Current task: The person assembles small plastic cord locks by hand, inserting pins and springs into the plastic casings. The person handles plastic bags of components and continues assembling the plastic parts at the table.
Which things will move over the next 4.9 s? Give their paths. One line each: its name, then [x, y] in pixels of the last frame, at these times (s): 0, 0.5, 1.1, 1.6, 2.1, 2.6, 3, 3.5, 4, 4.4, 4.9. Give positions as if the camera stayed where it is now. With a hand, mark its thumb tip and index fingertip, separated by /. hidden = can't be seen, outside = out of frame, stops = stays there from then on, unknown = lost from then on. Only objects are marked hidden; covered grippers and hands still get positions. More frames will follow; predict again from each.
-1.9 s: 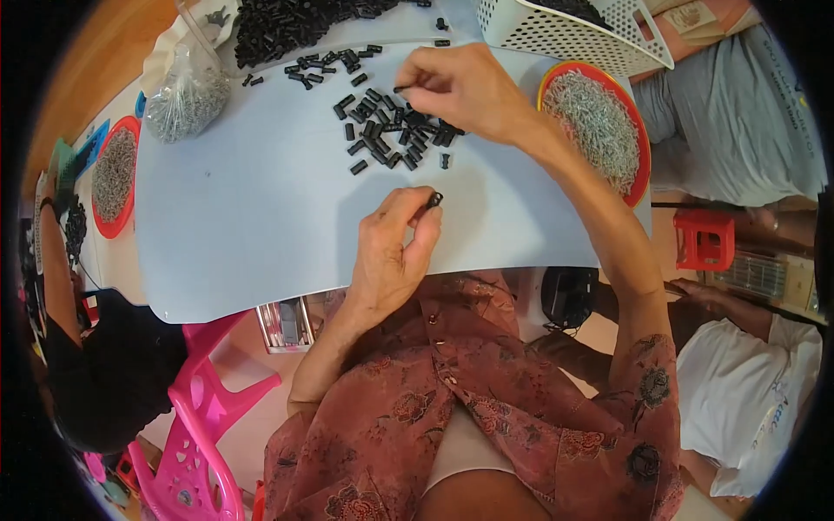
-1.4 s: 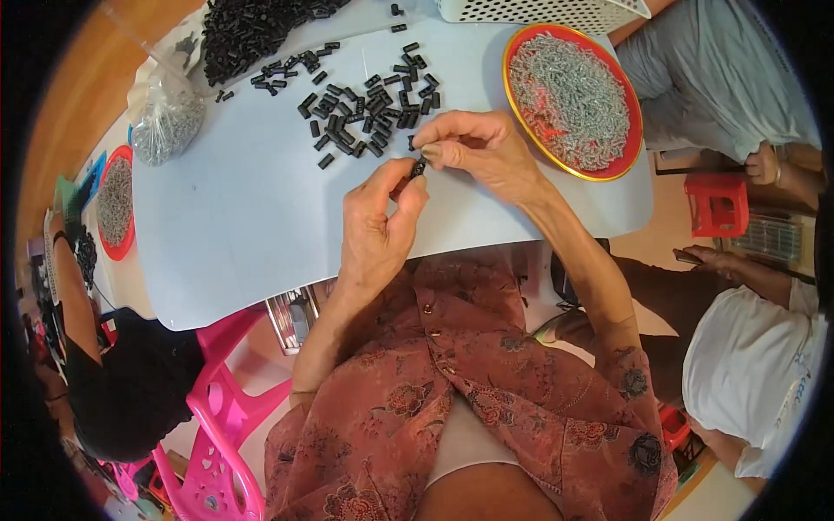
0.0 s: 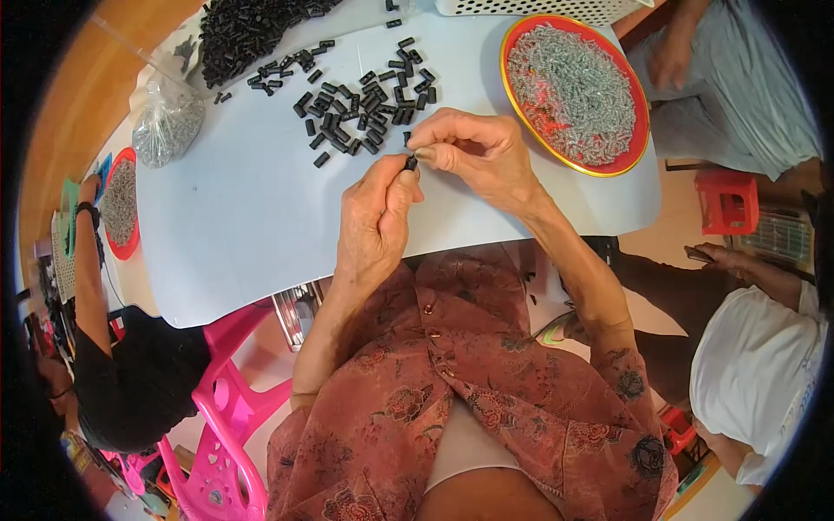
black plastic cord lock casing: [410, 164] [409, 168] [408, 152] [414, 151] [414, 148] [421, 152] hidden hidden hidden hidden hidden
left hand: [406, 175]/[412, 171] [406, 173]/[412, 174] [399, 164]/[412, 167] [402, 160]/[414, 162] [396, 153]/[414, 163] [408, 154]/[425, 165] [399, 168]/[424, 180] [404, 196]/[414, 188] [406, 199]/[415, 193] [406, 199]/[416, 191] [361, 150]/[381, 146]
right hand: [425, 154]/[414, 147] [423, 162]/[413, 154] [412, 181]/[396, 135] [412, 175]/[409, 138] [413, 167]/[411, 130] [421, 169]/[420, 139] outside [343, 51]/[334, 50] [329, 58]/[318, 53] [351, 58]/[333, 53] [373, 95]/[358, 90]

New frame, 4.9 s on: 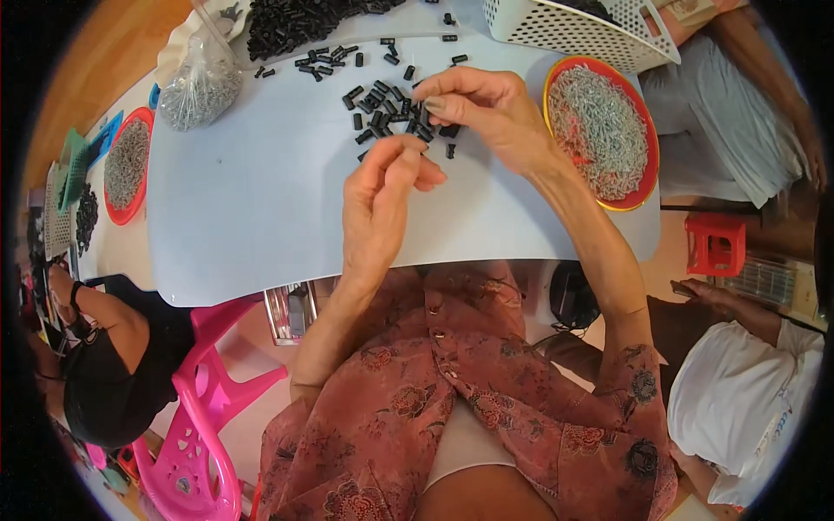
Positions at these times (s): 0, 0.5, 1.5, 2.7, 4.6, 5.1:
black plastic cord lock casing: hidden [439, 144] [441, 184] [447, 186] [434, 176] [432, 173]
left hand: [412, 154]/[428, 153] [435, 161]/[434, 150] [440, 197]/[439, 185] [444, 198]/[446, 187] [432, 189]/[431, 177] [431, 185]/[435, 177]
right hand: [430, 104]/[415, 96] [463, 136]/[448, 127] [573, 113]/[572, 104] [572, 123]/[578, 121] [454, 171]/[443, 168] [443, 155]/[435, 156]

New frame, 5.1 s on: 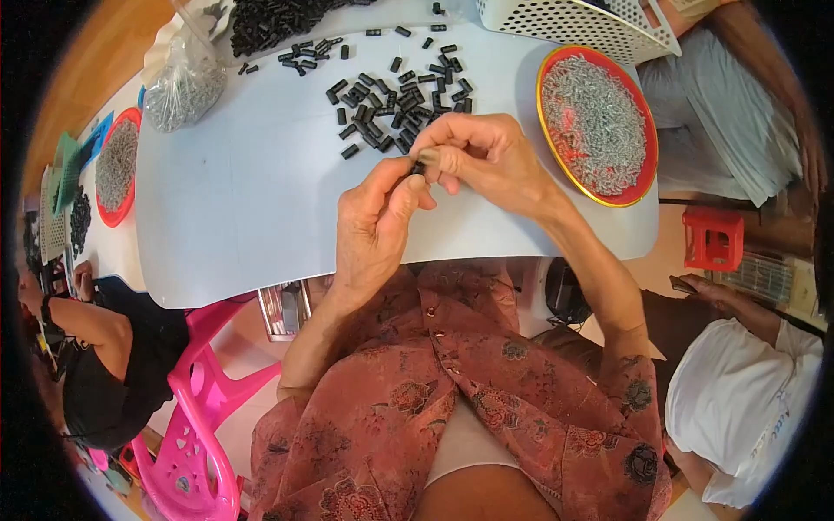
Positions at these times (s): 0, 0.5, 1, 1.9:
black plastic cord lock casing: [418, 168] [420, 178] [414, 163] [439, 170]
left hand: [417, 181]/[421, 172] [418, 193]/[420, 182] [413, 177]/[424, 172] [436, 181]/[443, 179]
right hand: [429, 149]/[421, 150] [430, 42]/[430, 36] [426, 99]/[421, 92] [451, 152]/[439, 142]

